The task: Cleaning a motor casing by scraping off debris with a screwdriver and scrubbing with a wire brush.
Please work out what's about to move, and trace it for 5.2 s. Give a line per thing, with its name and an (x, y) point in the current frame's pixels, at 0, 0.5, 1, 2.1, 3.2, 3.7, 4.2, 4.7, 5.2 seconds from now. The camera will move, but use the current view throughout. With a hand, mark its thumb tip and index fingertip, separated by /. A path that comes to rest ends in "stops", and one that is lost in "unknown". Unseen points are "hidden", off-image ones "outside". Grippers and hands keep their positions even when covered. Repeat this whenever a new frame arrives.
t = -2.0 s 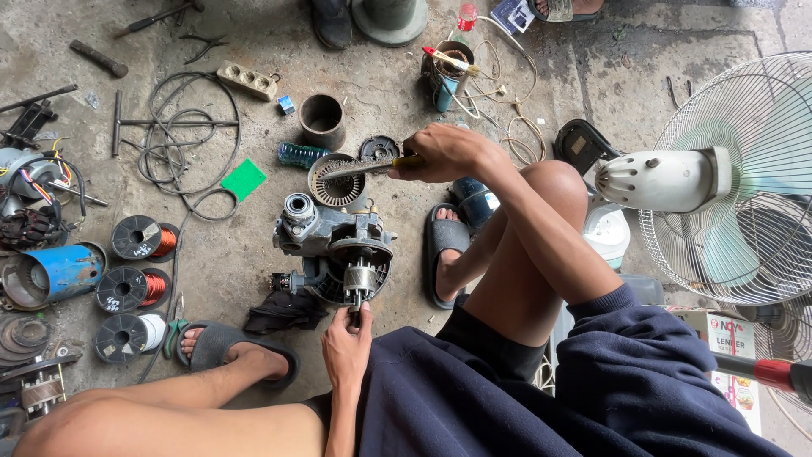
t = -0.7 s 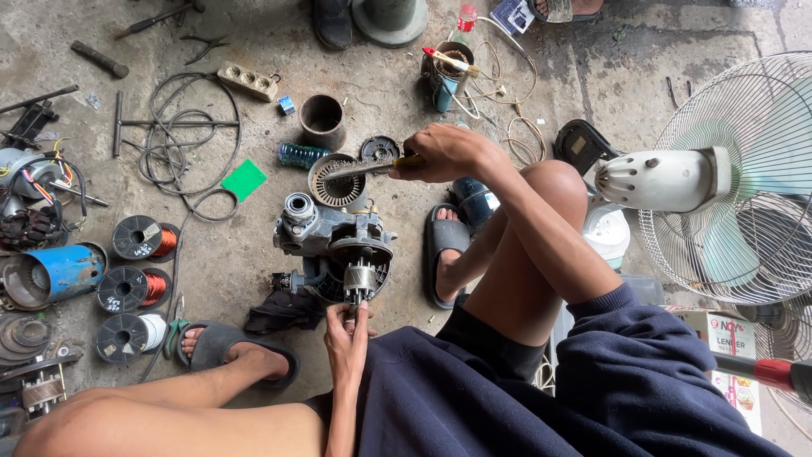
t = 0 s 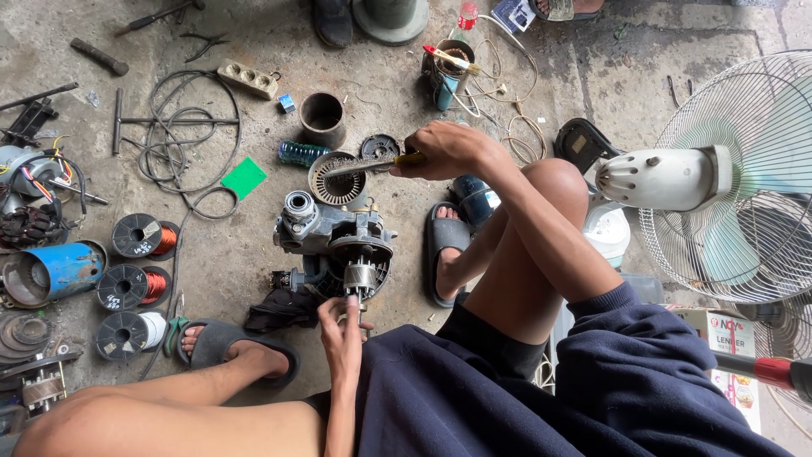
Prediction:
wire brush with yellow handle: (378, 164) (378, 164) (380, 162) (379, 160) (379, 162) (374, 162) (380, 170) (352, 170) (369, 187)
left hand: (352, 303)/(342, 300) (350, 303)/(338, 300) (344, 303)/(330, 300) (323, 303)/(316, 298) (335, 303)/(310, 298) (363, 309)/(362, 314) (378, 307)/(354, 307) (359, 299)/(377, 311) (360, 297)/(375, 305)
right hand: (397, 175)/(427, 169) (396, 173)/(431, 170) (398, 172)/(432, 168) (397, 172)/(432, 168) (396, 173)/(433, 169) (391, 174)/(428, 170) (394, 177)/(428, 173) (371, 184)/(407, 175) (397, 201)/(419, 197)

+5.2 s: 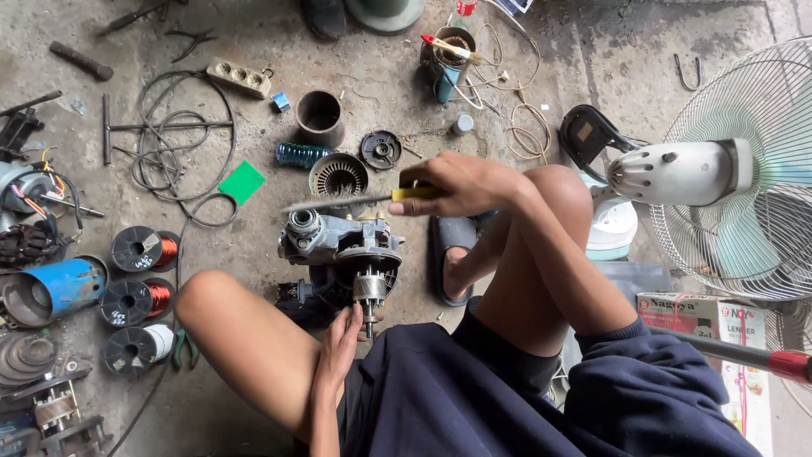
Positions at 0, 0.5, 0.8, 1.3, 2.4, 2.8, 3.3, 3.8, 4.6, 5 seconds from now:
wire brush with yellow handle: (365, 199) (378, 293) (367, 280) (386, 301) (387, 296) (372, 278) (371, 281) (362, 282) (358, 278) (364, 286)
left hand: (360, 307)/(375, 311) (390, 301)/(352, 300) (382, 304)/(363, 302) (383, 294)/(359, 294) (389, 299)/(368, 293) (388, 296)/(381, 309) (385, 294)/(383, 325) (380, 297)/(380, 319) (382, 302)/(381, 322) (386, 300)/(380, 303)
right hand: (396, 215)/(419, 206) (403, 304)/(425, 307) (385, 303)/(406, 306) (395, 314)/(422, 318) (396, 306)/(427, 312) (390, 297)/(409, 294) (391, 299)/(410, 294) (377, 298)/(395, 290) (376, 296)/(398, 289) (382, 298)/(402, 292)

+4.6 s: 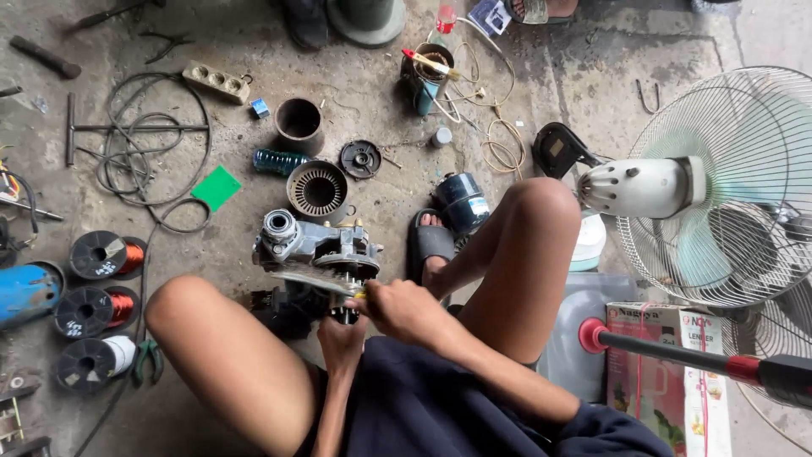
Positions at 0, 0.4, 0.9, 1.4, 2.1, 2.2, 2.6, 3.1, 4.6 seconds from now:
wire brush with yellow handle: (337, 288) (343, 297) (349, 292) (350, 290) (348, 291) (365, 300) (353, 290) (342, 293) (349, 297)
left hand: (361, 314)/(359, 334) (364, 312)/(358, 314) (365, 318)/(356, 317) (367, 310)/(358, 325) (368, 309)/(359, 328) (367, 308)/(358, 325) (365, 312)/(358, 321) (362, 320)/(356, 325) (365, 316)/(356, 332)
right hand: (356, 307)/(378, 301) (362, 310)/(382, 303) (364, 310)/(379, 303) (365, 306)/(383, 304) (365, 307)/(383, 300) (376, 309)/(397, 304) (365, 310)/(382, 299) (371, 308)/(382, 293) (370, 309)/(386, 300)

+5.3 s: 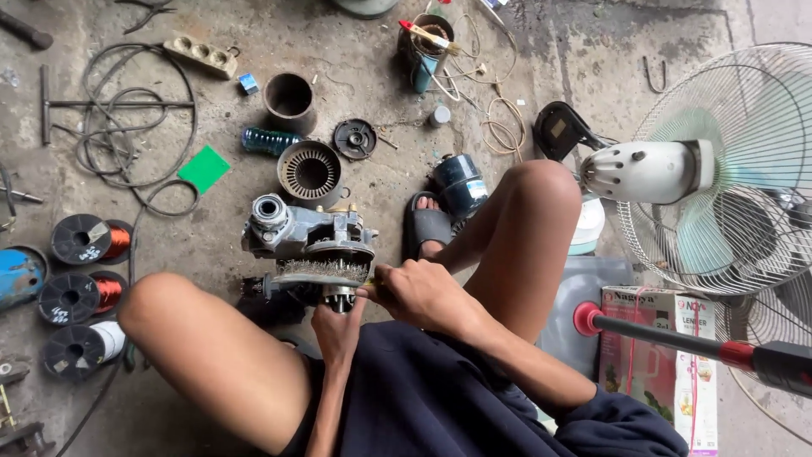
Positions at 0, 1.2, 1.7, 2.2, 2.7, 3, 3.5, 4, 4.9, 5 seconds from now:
wire brush with yellow handle: (351, 282) (343, 277) (345, 284) (342, 287) (356, 276) (356, 287) (345, 277) (361, 276) (347, 289) (329, 277)
left hand: (363, 297)/(351, 320) (364, 299)/(353, 316) (361, 303)/(352, 319) (365, 302)/(351, 311) (359, 310)/(342, 319) (84, 339)/(119, 321) (311, 335)/(295, 331) (364, 299)/(325, 310) (362, 297)/(332, 300) (361, 298)/(334, 301)
right hand: (369, 294)/(384, 284) (360, 290)/(375, 280) (364, 295)/(380, 283) (357, 290)/(373, 292) (368, 283)/(385, 283) (375, 299)/(401, 297) (355, 287)/(385, 293) (371, 285)/(405, 289) (354, 297)/(375, 301) (346, 294)/(367, 297)

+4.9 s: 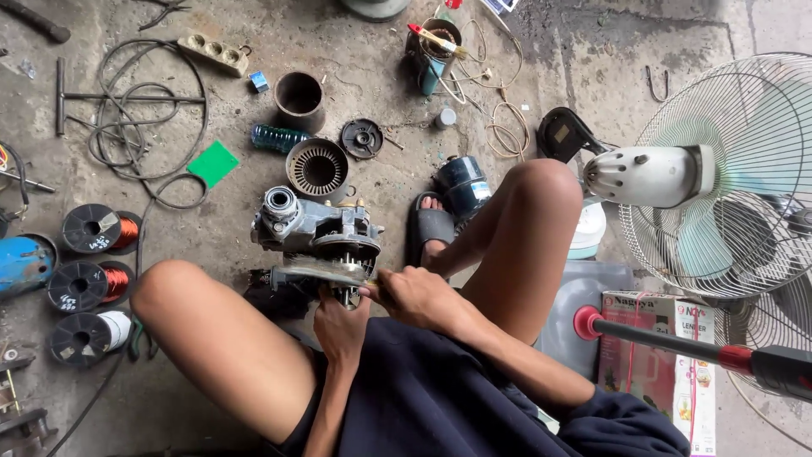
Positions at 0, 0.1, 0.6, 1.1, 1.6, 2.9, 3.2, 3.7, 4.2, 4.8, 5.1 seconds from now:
wire brush with yellow handle: (353, 279) (336, 268) (355, 286) (325, 281) (341, 276) (365, 286) (358, 279) (346, 290) (357, 276) (354, 269) (345, 267)
right hand: (360, 287)/(380, 293) (352, 284)/(373, 289) (370, 291)/(390, 296) (348, 285)/(369, 300) (362, 285)/(378, 294) (379, 291)/(400, 298) (375, 290)/(397, 294) (368, 295)/(387, 303) (376, 283)/(396, 295) (364, 280)/(389, 289) (361, 281)/(384, 288)

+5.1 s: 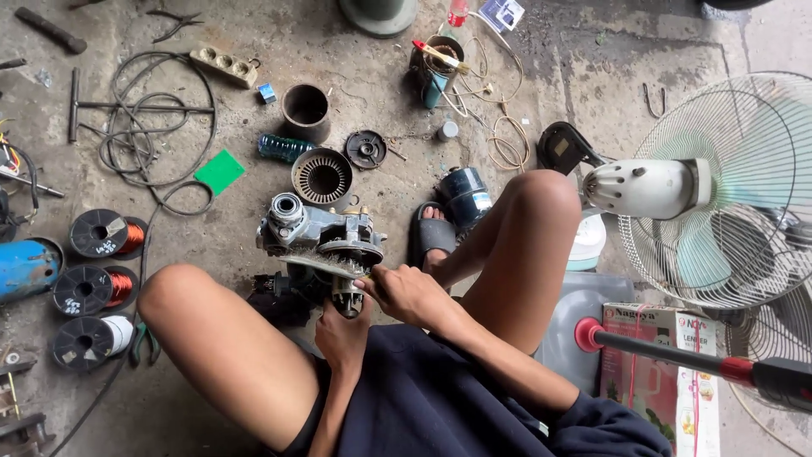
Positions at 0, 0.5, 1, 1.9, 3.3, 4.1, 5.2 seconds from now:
wire brush with yellow handle: (349, 274) (361, 280) (358, 277) (339, 277) (331, 280) (399, 275) (395, 274)
left hand: (370, 300)/(347, 312) (365, 299)/(337, 307) (365, 298)/(342, 305) (368, 300)/(352, 314) (364, 306)/(349, 321) (368, 293)/(330, 291) (362, 289)/(344, 274)
right hand: (364, 287)/(387, 295) (378, 287)/(414, 296) (369, 290)/(400, 288) (349, 291)/(388, 296) (344, 295)/(382, 294) (416, 295)/(437, 299) (410, 295)/(428, 298)

